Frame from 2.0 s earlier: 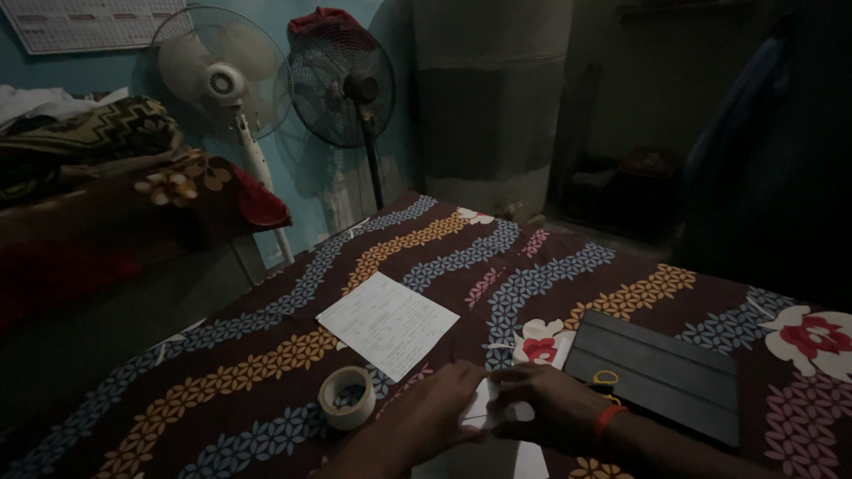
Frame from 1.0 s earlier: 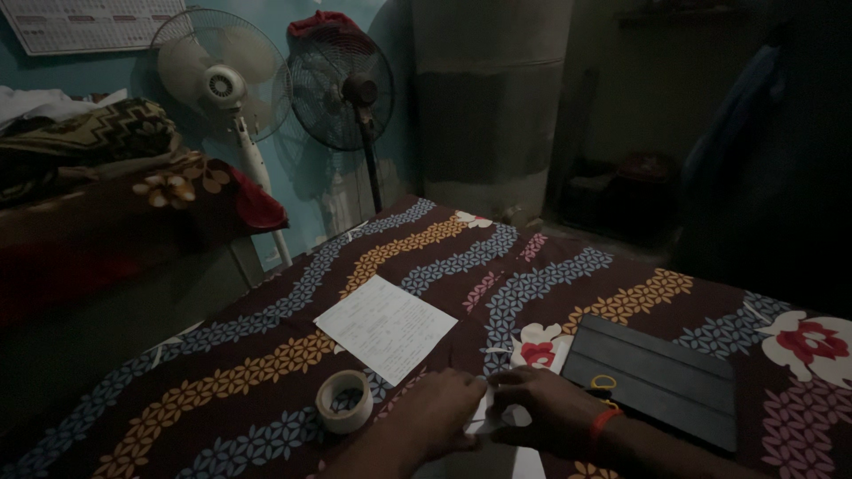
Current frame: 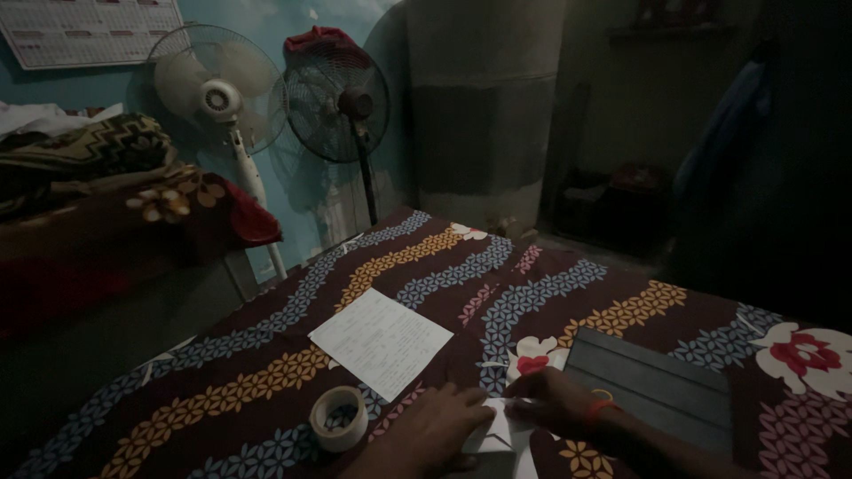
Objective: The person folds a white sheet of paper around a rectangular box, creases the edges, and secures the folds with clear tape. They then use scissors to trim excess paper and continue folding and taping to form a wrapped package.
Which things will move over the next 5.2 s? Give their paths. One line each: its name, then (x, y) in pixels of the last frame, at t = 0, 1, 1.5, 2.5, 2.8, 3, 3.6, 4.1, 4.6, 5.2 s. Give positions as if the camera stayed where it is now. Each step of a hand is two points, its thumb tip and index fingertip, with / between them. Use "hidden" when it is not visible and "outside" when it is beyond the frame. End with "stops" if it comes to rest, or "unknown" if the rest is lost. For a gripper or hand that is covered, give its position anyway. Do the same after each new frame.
left hand: (472, 468)/(491, 423) (474, 459)/(482, 429) (472, 458)/(482, 427) (480, 460)/(485, 431) (481, 467)/(487, 428) (482, 466)/(483, 429) (488, 464)/(497, 386) (492, 464)/(497, 397) (483, 460)/(502, 420) (492, 464)/(497, 419)
right hand: (512, 408)/(507, 402) (512, 410)/(506, 402) (514, 407)/(507, 403) (507, 408)/(509, 405) (508, 408)/(510, 406) (510, 408)/(512, 407) (506, 403)/(509, 405) (507, 404)/(514, 409) (515, 414)/(523, 423) (507, 420)/(515, 429)

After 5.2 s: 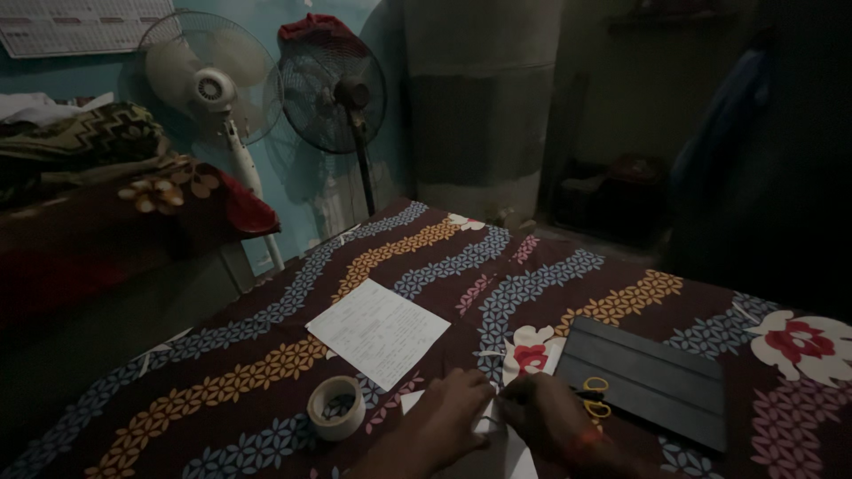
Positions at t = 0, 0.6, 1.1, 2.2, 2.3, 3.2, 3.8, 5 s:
white rectangular box: (479, 459) (465, 470) (470, 463) (468, 448) (468, 444) (466, 447) (465, 450) (462, 459)
creased white wrapping paper: (495, 426) (500, 471) (495, 456) (469, 397) (469, 392) (472, 399) (468, 398) (471, 408)
left hand: (486, 448)/(492, 404) (486, 448)/(502, 406) (482, 430)/(485, 395) (471, 406)/(466, 378) (476, 401)/(472, 372) (475, 430)/(476, 378) (474, 424)/(469, 377) (463, 436)/(468, 392)
right hand: (501, 405)/(509, 414) (486, 429)/(472, 404) (483, 409)/(476, 391) (473, 397)/(482, 406) (474, 392)/(477, 404) (478, 410)/(481, 386) (483, 411)/(475, 396) (488, 406)/(498, 421)

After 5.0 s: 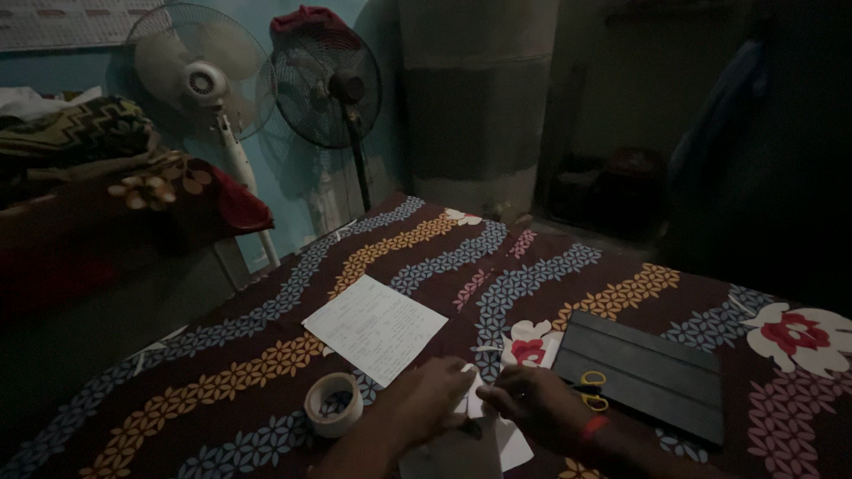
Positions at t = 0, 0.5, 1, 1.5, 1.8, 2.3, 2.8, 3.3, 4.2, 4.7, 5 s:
white rectangular box: (463, 452) (469, 451) (468, 454) (469, 453) (471, 453) (471, 455) (457, 446) (432, 453) (465, 429) stops
creased white wrapping paper: (473, 402) (480, 396) (480, 402) (484, 401) (485, 404) (485, 406) (463, 404) (437, 409) (453, 401) (444, 403) (455, 395)
left hand: (464, 430)/(469, 386) (488, 413)/(476, 383) (481, 428)/(481, 388) (479, 429)/(478, 396) (479, 434)/(481, 395) (476, 435)/(480, 395) (442, 425)/(448, 384) (408, 436)/(418, 386) (421, 440)/(429, 385) (411, 447)/(420, 386) (414, 438)/(417, 381)
right hand: (490, 400)/(499, 415) (485, 414)/(511, 412) (497, 411)/(495, 412) (499, 425)/(513, 406) (520, 442)/(516, 418) (519, 434)/(516, 426) (514, 445)/(500, 405) (475, 472)/(464, 381) (490, 436)/(464, 374) (481, 435)/(458, 378) (492, 423)/(474, 387)

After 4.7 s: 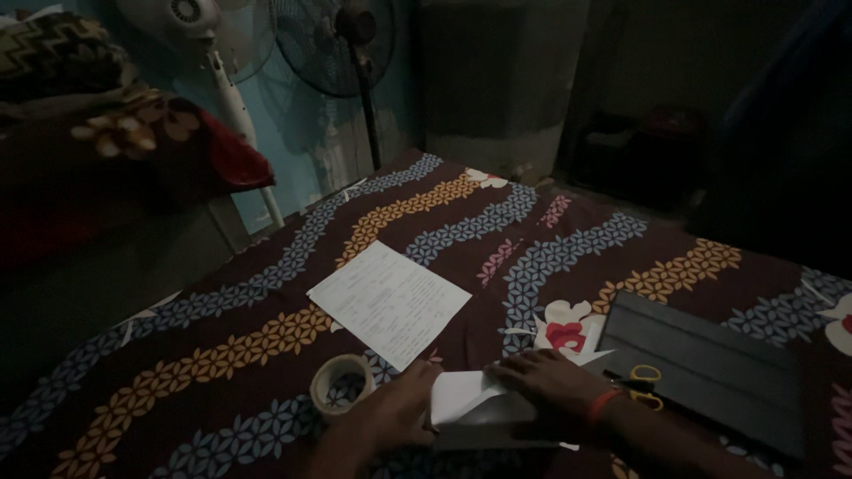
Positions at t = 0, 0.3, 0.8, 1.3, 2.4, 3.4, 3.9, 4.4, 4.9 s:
white rectangular box: (490, 428) (491, 424) (497, 421) (495, 426) (495, 400) (493, 381) (500, 356) (484, 355) (480, 360)
creased white wrapping paper: (471, 397) (483, 388) (507, 386) (497, 391) (488, 361) (475, 315) (419, 373) (421, 363) (421, 363)
left hand: (433, 446)/(442, 374) (436, 435)/(439, 367) (430, 429)/(448, 357) (428, 437)/(440, 373) (450, 401)/(450, 365) (396, 343)/(392, 355) (404, 379)/(383, 368) (468, 346)/(459, 350) (461, 388)/(454, 382)
right hand: (514, 436)/(487, 368) (528, 423)/(505, 380) (541, 420)/(530, 406) (545, 423)/(532, 368) (528, 381)/(539, 373) (517, 373)/(515, 360) (545, 346)/(528, 359) (530, 361)/(523, 362) (513, 391)/(516, 380)

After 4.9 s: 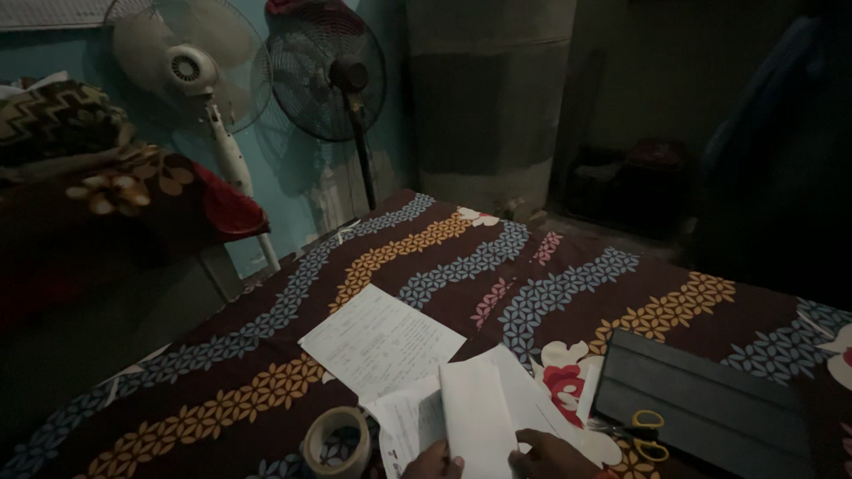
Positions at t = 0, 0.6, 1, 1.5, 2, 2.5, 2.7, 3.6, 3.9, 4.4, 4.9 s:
white rectangular box: (479, 419) (515, 467) outside (483, 440) (488, 421) (491, 444) outside outside outside outside outside
creased white wrapping paper: (419, 415) (419, 415) (423, 454) (424, 436) (420, 413) (412, 338) (451, 334) (469, 374) (477, 383) (417, 391) (379, 396)
left hand: (459, 451)/(454, 444) outside/(442, 456) (414, 467)/(400, 419) (399, 467)/(385, 454) (375, 414)/(371, 393) (376, 321)/(374, 285) (428, 290)/(419, 263) (424, 343)/(392, 333) (401, 385)/(402, 411) (366, 388)/(357, 382) (318, 386)/(309, 387)
right hand: (515, 454)/(518, 440) outside/(506, 462) outside/(527, 477) outside/(465, 455) outside outside/(481, 421) (471, 442)/(479, 378) (528, 339)/(512, 346) (539, 335)/(525, 344) (493, 402)/(497, 400) outside/(504, 435)

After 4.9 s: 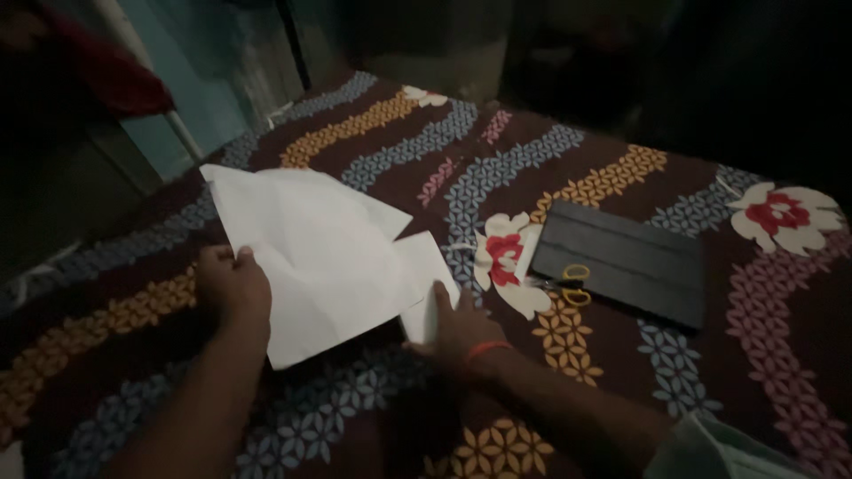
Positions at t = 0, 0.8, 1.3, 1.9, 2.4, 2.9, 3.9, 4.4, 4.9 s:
white rectangular box: (429, 290) (441, 270) (426, 279) (426, 270) (427, 266) (432, 261) (417, 281) stops
creased white wrapping paper: (319, 259) (329, 300) (304, 291) (302, 290) (324, 289) (334, 290) (332, 277) (322, 272) (322, 272)
left hand: (247, 248)/(237, 251) (301, 284)/(256, 259) (366, 321)/(379, 260) (369, 310)/(377, 271) (314, 315)/(285, 281) (287, 311)/(263, 287) (306, 298)/(289, 268) (325, 315)/(309, 277) (403, 322)/(421, 280)
right hand: (406, 351)/(442, 277) (471, 300)/(478, 268) (461, 303)/(470, 270) (458, 293)/(469, 266) (458, 288)/(473, 268) (467, 282)/(476, 269) (467, 326)/(449, 282) (485, 310)/(473, 277) (468, 286)/(466, 297)

